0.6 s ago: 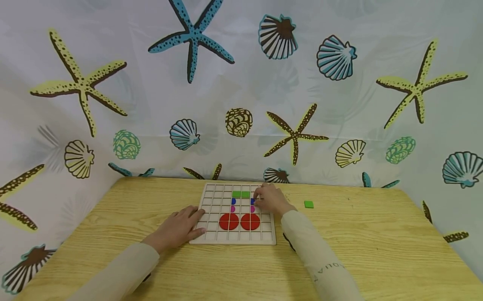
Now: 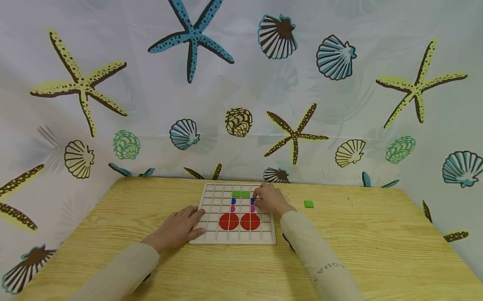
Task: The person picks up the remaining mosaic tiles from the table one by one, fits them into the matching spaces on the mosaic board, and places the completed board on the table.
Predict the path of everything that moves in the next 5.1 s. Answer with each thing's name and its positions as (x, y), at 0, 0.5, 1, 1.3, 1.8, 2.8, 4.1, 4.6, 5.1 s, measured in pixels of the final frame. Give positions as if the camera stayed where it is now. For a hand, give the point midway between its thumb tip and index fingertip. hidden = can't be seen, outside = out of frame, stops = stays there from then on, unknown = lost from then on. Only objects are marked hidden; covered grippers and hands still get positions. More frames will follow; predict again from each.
green square tile: (309, 204) (309, 204) (309, 204) (309, 204) (309, 204) (308, 204) (296, 200) (276, 198) (263, 196)
right hand: (240, 196) (243, 194) (256, 194) (265, 195) (281, 197) (289, 199) (280, 195) (262, 194) (249, 192)

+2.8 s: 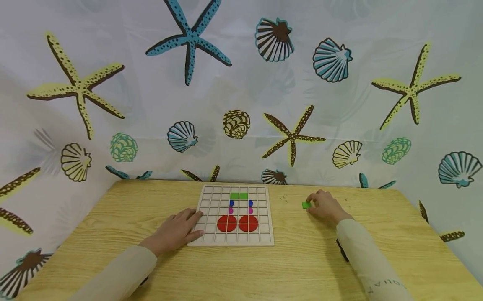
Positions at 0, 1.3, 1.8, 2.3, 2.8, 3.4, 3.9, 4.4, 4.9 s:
green square tile: (306, 205) (294, 201) (274, 200) (261, 198) (256, 197) stops
right hand: (287, 200) (278, 196) (260, 195) (247, 194) (242, 192) (239, 191) (239, 191) (240, 191) (245, 190)

